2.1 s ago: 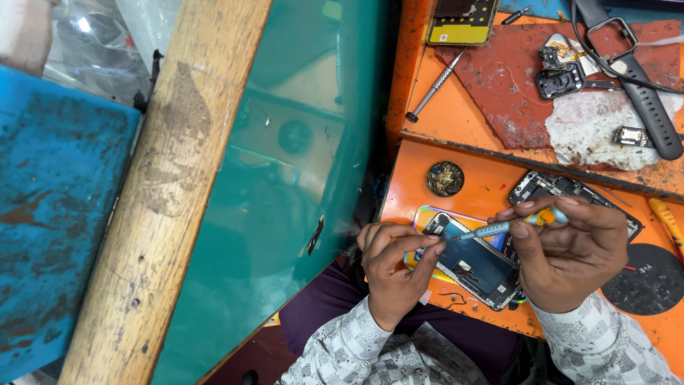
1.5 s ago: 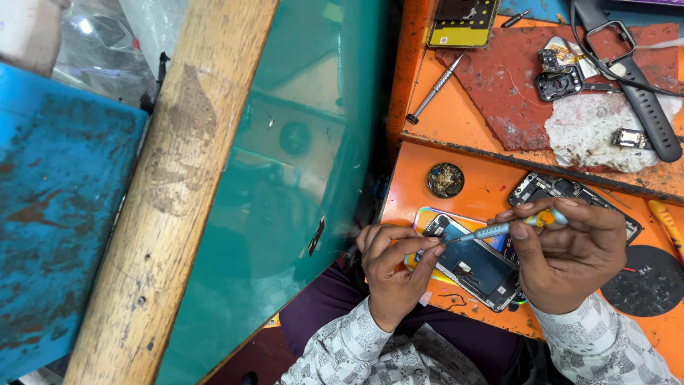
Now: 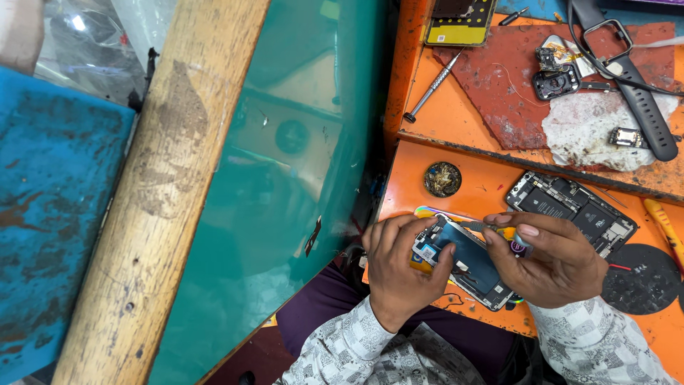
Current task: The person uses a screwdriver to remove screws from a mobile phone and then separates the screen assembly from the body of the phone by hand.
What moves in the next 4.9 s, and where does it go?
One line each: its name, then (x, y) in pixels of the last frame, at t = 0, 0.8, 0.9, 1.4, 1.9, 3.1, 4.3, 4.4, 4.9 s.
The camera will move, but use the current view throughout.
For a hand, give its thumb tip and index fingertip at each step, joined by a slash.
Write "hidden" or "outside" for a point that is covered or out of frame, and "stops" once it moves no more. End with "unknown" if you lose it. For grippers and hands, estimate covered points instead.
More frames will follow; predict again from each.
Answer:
silver-blue precision screwdriver with yellow band: (494, 230) (475, 234) (470, 233) (473, 225) (478, 232) (567, 203) (528, 192) (521, 196) (489, 212)
left hand: (452, 249)/(431, 218) (450, 250)/(435, 224) (449, 249)/(435, 224) (449, 250)/(434, 226) (449, 250)/(434, 227) (454, 251)/(438, 227) (428, 248)/(419, 237) (426, 248)/(418, 239) (425, 251)/(416, 244)
right hand: (488, 233)/(526, 223) (475, 238)/(499, 227) (467, 240)/(492, 227) (469, 236)/(489, 221) (472, 238)/(501, 230) (564, 202)/(625, 210) (554, 188)/(581, 177) (543, 195)/(571, 180) (506, 206)/(535, 189)

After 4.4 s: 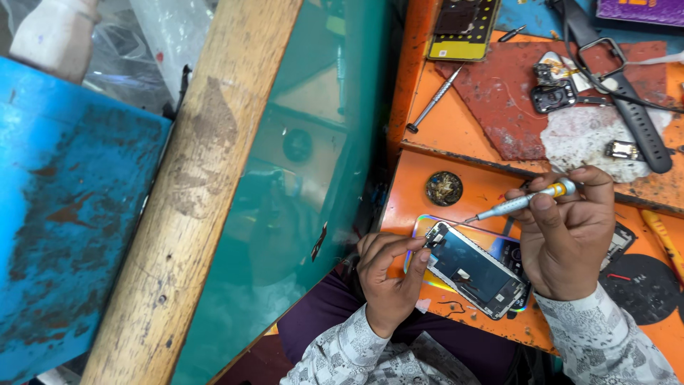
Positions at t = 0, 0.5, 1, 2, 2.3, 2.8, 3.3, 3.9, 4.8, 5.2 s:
silver-blue precision screwdriver with yellow band: (520, 201) (490, 217) (487, 218) (493, 228) (499, 238) (499, 241) (498, 242) (499, 244) (473, 248) (466, 252)
phone screen assembly: (471, 269) (469, 267) (467, 267) (469, 268) (470, 268) (469, 267) (471, 268) (468, 268) (458, 270) (458, 269)
left hand: (428, 251)/(420, 242) (428, 255)/(419, 247) (427, 253)/(419, 251) (426, 254)/(417, 252) (426, 255)/(419, 253) (427, 255)/(421, 252) (427, 256)/(422, 255) (423, 265)/(414, 230) (433, 252)/(410, 220) (433, 253)/(411, 222)
right hand: (541, 199)/(568, 186) (506, 211)/(534, 194) (502, 211)/(529, 193) (510, 219)/(547, 208) (512, 229)/(560, 216) (511, 239)/(564, 224) (513, 239)/(563, 226) (507, 243)/(558, 229) (465, 261)/(497, 238) (461, 265)/(494, 245)

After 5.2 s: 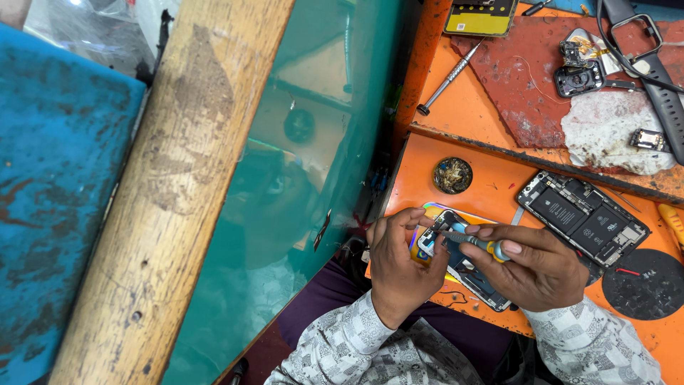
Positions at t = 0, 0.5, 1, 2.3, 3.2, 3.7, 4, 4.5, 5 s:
silver-blue precision screwdriver with yellow band: (477, 243) (458, 250) (454, 241) (512, 221) (510, 229) (505, 232) (505, 233) (498, 245) (499, 235)
left hand: (440, 242)/(419, 209) (438, 244)/(420, 211) (438, 242)/(420, 212) (431, 249)/(423, 216) (435, 236)/(429, 232) (436, 238)/(430, 233) (435, 237)/(430, 232) (437, 238)/(431, 232) (430, 252)/(428, 214)
right hand: (469, 256)/(509, 237) (450, 264)/(477, 249) (452, 252)/(470, 238) (527, 227)/(568, 213) (531, 231)/(572, 218) (528, 235)/(567, 222) (523, 236)/(565, 224) (505, 253)/(545, 241) (496, 242)/(532, 237)

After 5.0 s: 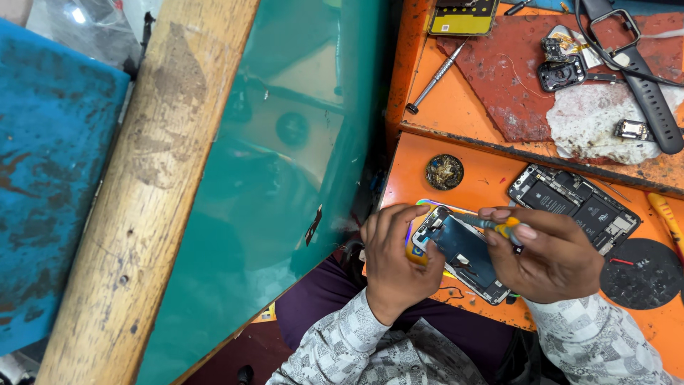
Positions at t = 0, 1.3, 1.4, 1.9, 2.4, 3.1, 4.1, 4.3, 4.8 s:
silver-blue precision screwdriver with yellow band: (492, 225) (461, 224) (459, 220) (462, 223) (470, 222) (626, 156) outside outside outside
phone screen assembly: (465, 256) (462, 257) (461, 256) (462, 256) (463, 257) (460, 266) (466, 281) (469, 290) (470, 293)
left hand: (427, 244)/(422, 207) (435, 237)/(423, 215) (435, 236)/(424, 214) (435, 236)/(424, 215) (435, 236)/(425, 215) (424, 255)/(413, 217) (407, 272)/(403, 241) (409, 275)/(409, 243) (406, 277)/(407, 249)
right hand: (490, 232)/(523, 224) (457, 233)/(480, 222) (463, 231)/(479, 219) (459, 233)/(482, 223) (470, 228)/(492, 218) (655, 184)/outside outside (575, 271)/(605, 250) (479, 326)/(523, 276)

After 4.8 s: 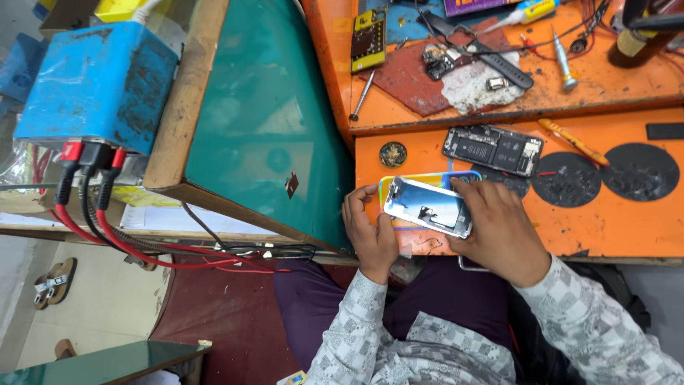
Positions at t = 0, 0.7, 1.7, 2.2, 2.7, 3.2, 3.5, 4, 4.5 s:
phone screen assembly: (429, 207) (438, 218) (522, 71) (511, 83) (541, 65) (511, 55) (518, 77) (489, 102) (494, 101)
opened phone body with exposed battery: (492, 150) (492, 150) (492, 143) (498, 143) (485, 130) (453, 110) stops
left hand: (382, 213)/(374, 189) (426, 222)/(418, 197) (482, 141)/(449, 124) (491, 144)/(463, 124) (476, 120)/(447, 98) (445, 84)/(452, 75) (458, 92)/(459, 78) (479, 108)/(462, 80) (465, 95)/(455, 81)
right hand: (450, 237)/(455, 178) (445, 263)/(465, 204) (562, 77)/(503, 84) (546, 85)/(496, 95) (594, 60)/(520, 73) (519, 83)/(508, 51) (523, 107)/(506, 84) (488, 144)/(488, 98) (493, 138)/(484, 103)

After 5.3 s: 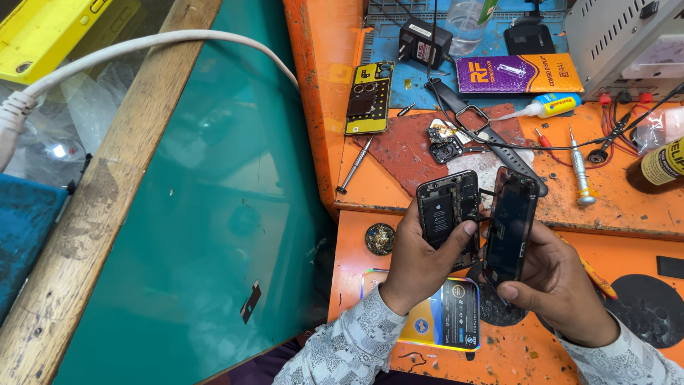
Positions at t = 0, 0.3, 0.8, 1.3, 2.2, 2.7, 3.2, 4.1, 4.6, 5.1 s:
phone screen assembly: (510, 230) (516, 231) (513, 234) (519, 236) (506, 241) (506, 248) (509, 245) (508, 249) (510, 244) (512, 238)
left hand: (471, 223)/(462, 200) (472, 223)/(463, 200) (470, 223)/(463, 202) (474, 228)/(467, 204) (469, 225)/(466, 212) (465, 227)/(463, 213) (467, 228)/(465, 207) (465, 229)/(464, 215) (471, 236)/(465, 207) (469, 236)/(463, 205)
right hand: (503, 287)/(493, 221) (506, 287)/(499, 223) (496, 290)/(496, 228) (498, 290)/(501, 224) (488, 300)/(492, 227) (492, 308)/(495, 230) (493, 305)/(496, 230) (491, 310)/(493, 232) (496, 302)/(495, 229) (496, 297)/(497, 227)

